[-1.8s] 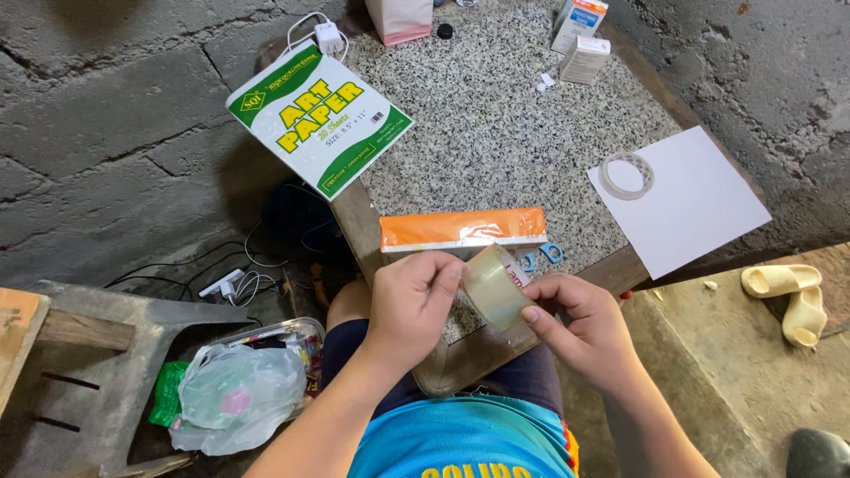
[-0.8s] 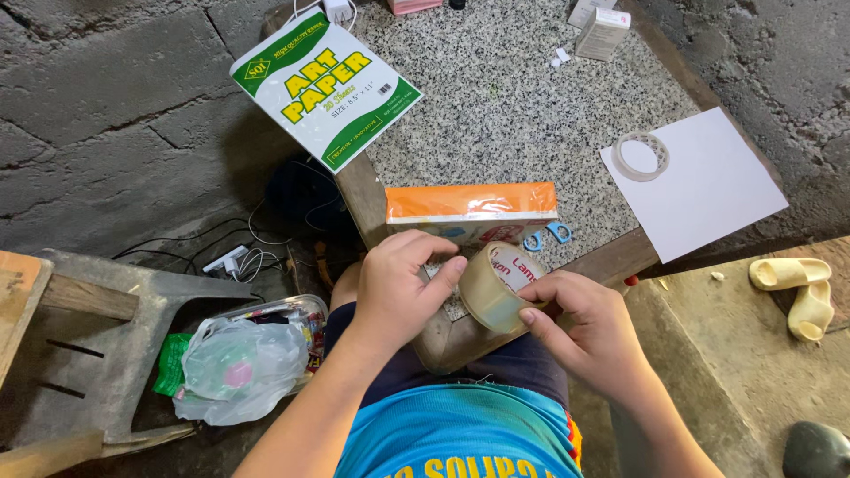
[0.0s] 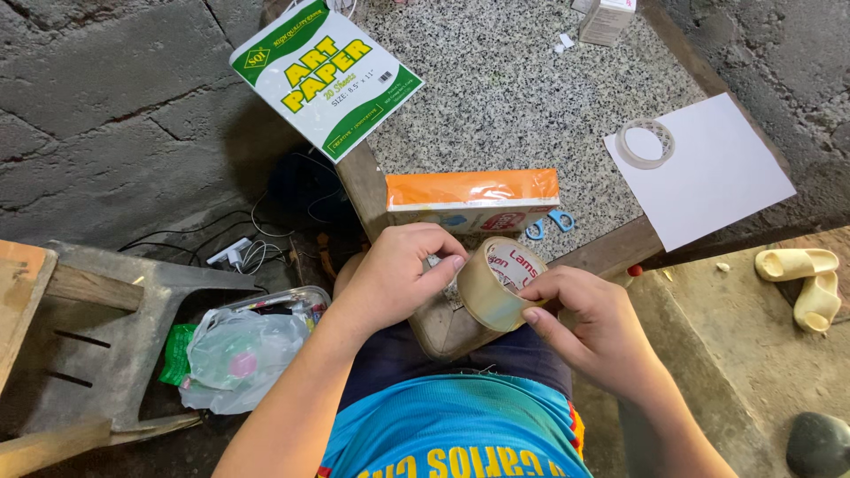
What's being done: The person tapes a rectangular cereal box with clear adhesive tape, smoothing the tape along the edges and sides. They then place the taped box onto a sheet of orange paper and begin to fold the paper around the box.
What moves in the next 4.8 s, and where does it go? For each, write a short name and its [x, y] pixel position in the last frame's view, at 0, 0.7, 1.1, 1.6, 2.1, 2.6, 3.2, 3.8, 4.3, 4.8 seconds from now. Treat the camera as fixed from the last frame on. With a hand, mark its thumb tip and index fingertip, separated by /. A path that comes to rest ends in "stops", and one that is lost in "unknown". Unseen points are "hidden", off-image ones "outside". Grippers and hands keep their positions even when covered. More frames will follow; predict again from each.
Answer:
wide roll of clear packing tape: [502, 283] [471, 310] [485, 277] [474, 293] [475, 289] [475, 287] [475, 279] [484, 270] [513, 263] [515, 262]
blue-handled scissors: [547, 223] [547, 223] [547, 223] [547, 223] [547, 223] [547, 223] [547, 218] [586, 301] [511, 341] [509, 325]
left hand: [461, 263]/[461, 257] [450, 281]/[442, 281] [438, 298]/[427, 297] [411, 277]/[407, 290] [406, 293]/[404, 300] [405, 289]/[410, 295] [401, 281]/[419, 270] [402, 280]/[416, 273] [404, 282]/[417, 283] [406, 286]/[419, 287]
right hand: [527, 313]/[529, 298] [490, 353]/[491, 330] [488, 294]/[510, 286] [487, 307]/[485, 284] [480, 300]/[478, 279] [536, 240]/[548, 229] [550, 227]/[559, 225] [595, 328]/[557, 296] [535, 377]/[472, 350] [531, 358]/[472, 330]

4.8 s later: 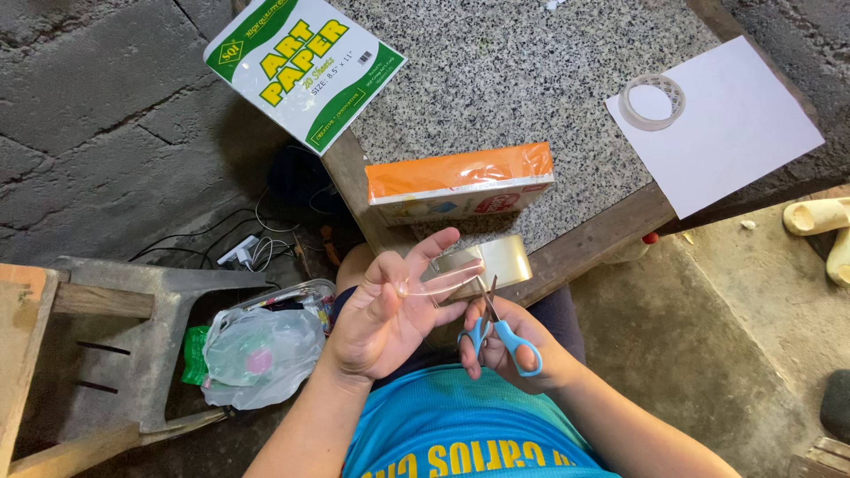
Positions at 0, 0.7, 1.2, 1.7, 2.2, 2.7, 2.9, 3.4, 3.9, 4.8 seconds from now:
wide roll of clear packing tape: [493, 263] [492, 261] [481, 260] [495, 275] [503, 305] [524, 299] [566, 241] [594, 112] [595, 119] [595, 119]
blue-handled scissors: [495, 328] [480, 321] [570, 289] [559, 201] [572, 199] stops
strip of clear tape: hidden [437, 280] [433, 280] [434, 298] [443, 326] [435, 337] [418, 321] [398, 314] [416, 305] [435, 210]
left hand: [384, 291]/[402, 290] [384, 289]/[400, 288] [381, 283]/[394, 284] [379, 306]/[387, 309] [390, 329]/[398, 329] [370, 331]/[376, 331] [372, 316]/[375, 316] [361, 313]/[372, 310] [366, 312]/[375, 311] [382, 217]/[382, 220]
right hand: [532, 355]/[472, 324] [485, 348]/[474, 324] [556, 307]/[566, 274] [563, 214]/[581, 194] [500, 317]/[479, 280] [525, 311]/[506, 283] [571, 251]/[566, 219] [589, 138]/[596, 115] [550, 218]/[565, 166] [486, 211]/[496, 209]

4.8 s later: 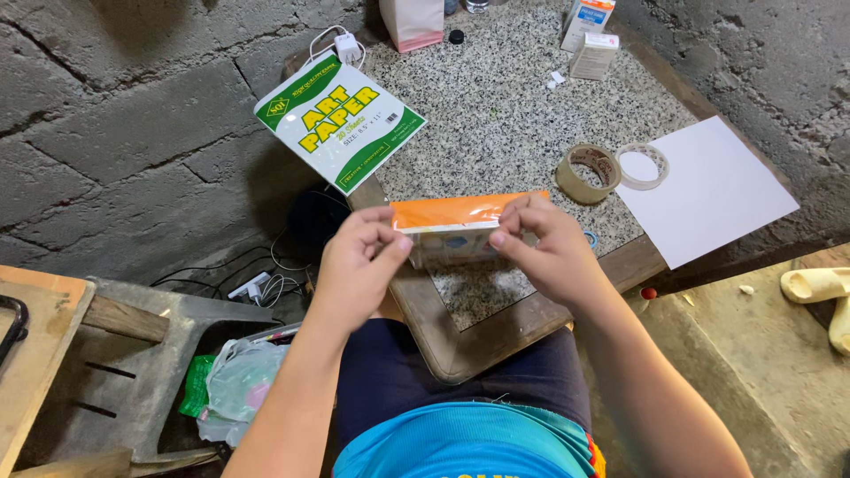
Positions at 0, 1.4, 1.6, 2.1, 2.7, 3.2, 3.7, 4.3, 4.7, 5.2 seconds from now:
strip of clear tape: [452, 239] [504, 244] [509, 245] [508, 241] [496, 241] [494, 245] [464, 236] [446, 226] stops
left hand: [405, 243]/[405, 247] [494, 267]/[479, 209] [503, 266]/[486, 211] [474, 249]/[466, 213] [450, 242]/[464, 233] [474, 249]/[451, 227] [420, 228]/[421, 224] [407, 215]/[398, 211] [405, 219]/[409, 214] [399, 215]/[399, 205]
right hand: [495, 242]/[504, 241] [542, 244]/[541, 252] [549, 254]/[548, 260] [567, 243]/[569, 253] [556, 239]/[556, 247] [539, 240]/[541, 248] [509, 233]/[511, 235] [484, 214]/[498, 220] [481, 213]/[493, 216] [479, 212]/[491, 214]

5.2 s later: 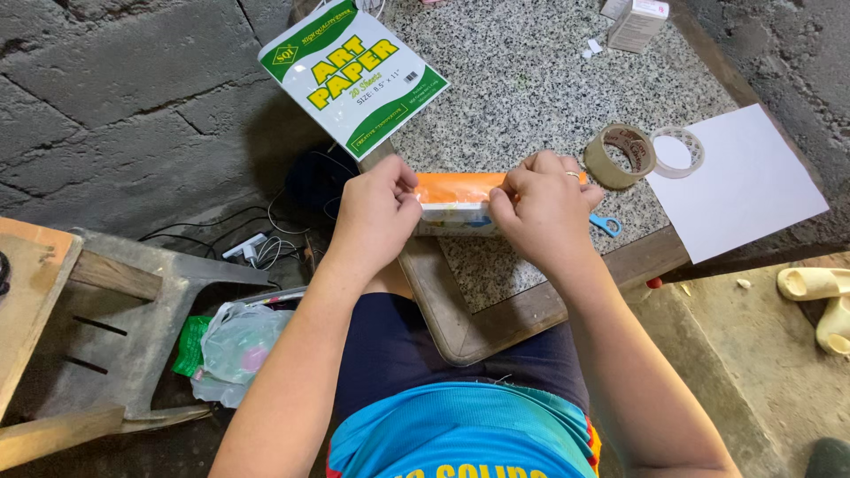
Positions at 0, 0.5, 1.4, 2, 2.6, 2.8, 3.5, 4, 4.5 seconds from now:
left hand: [409, 196]/[410, 184] [411, 192]/[408, 181] [413, 197]/[414, 181] [412, 201]/[424, 191] [413, 204]/[418, 193] [412, 205]/[414, 192] [412, 217]/[426, 188] [440, 219]/[427, 188] [456, 221]/[428, 187]
right hand: [496, 197]/[507, 200] [494, 198]/[505, 202] [495, 199]/[505, 202] [490, 200]/[515, 198] [500, 205]/[494, 196] [500, 199]/[495, 187] [492, 221]/[479, 195] [471, 213]/[479, 197] [457, 213]/[482, 192]

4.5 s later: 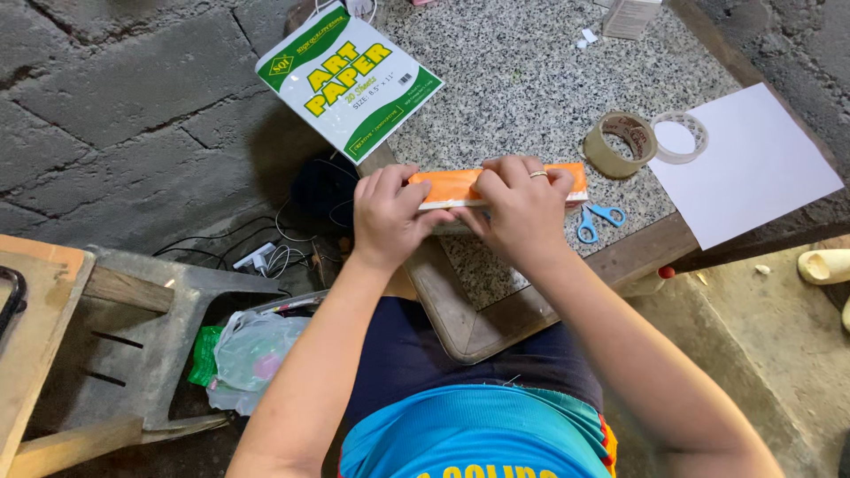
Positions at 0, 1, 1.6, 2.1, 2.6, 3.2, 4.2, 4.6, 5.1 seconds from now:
Cerelac cereal box with orange side: [487, 191] [486, 200] [486, 197] [492, 194] [481, 181] [497, 222] [489, 218] [502, 201] [505, 201]
orange paper sheet with white back: [741, 165] [741, 165] [741, 165] [741, 165] [741, 165] [741, 165] [741, 165] [751, 169] [821, 131]
left hand: [456, 218]/[427, 185] [413, 209]/[417, 181] [418, 215]/[427, 184] [438, 222]/[435, 171] [464, 209]/[434, 178] [473, 234]/[457, 216] [496, 303]/[507, 241] [514, 277]/[520, 222] [518, 277]/[524, 220]
right hand: [457, 211]/[480, 188] [496, 244]/[493, 191] [489, 246]/[494, 187] [587, 257]/[602, 206] [604, 311]/[613, 267] [527, 258]/[528, 227] [745, 241]/[734, 246] [737, 219]/[734, 225] [815, 146]/[823, 149]

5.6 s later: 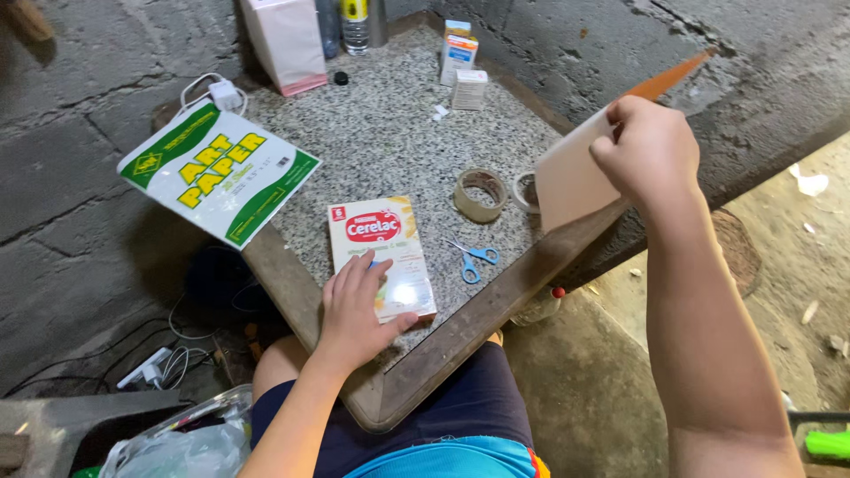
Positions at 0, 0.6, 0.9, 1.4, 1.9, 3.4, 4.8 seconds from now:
Cerelac cereal box with orange side: [381, 260] [331, 217] hidden hidden hidden hidden hidden
orange paper sheet with white back: [598, 157] [387, 253] [369, 266] [369, 266] [370, 260] [360, 259] [343, 228]
left hand: [415, 317]/[386, 262] [317, 267]/[341, 254] [335, 275]/[329, 260] [348, 299]/[302, 264] [396, 315]/[403, 291] [412, 351]/[400, 282] [408, 309]/[378, 254]
right hand: [603, 139]/[608, 119] [324, 321]/[325, 286] [354, 321]/[343, 298] [442, 276]/[451, 249] [448, 255]/[424, 249] [453, 257]/[429, 266] [430, 249]/[412, 245]

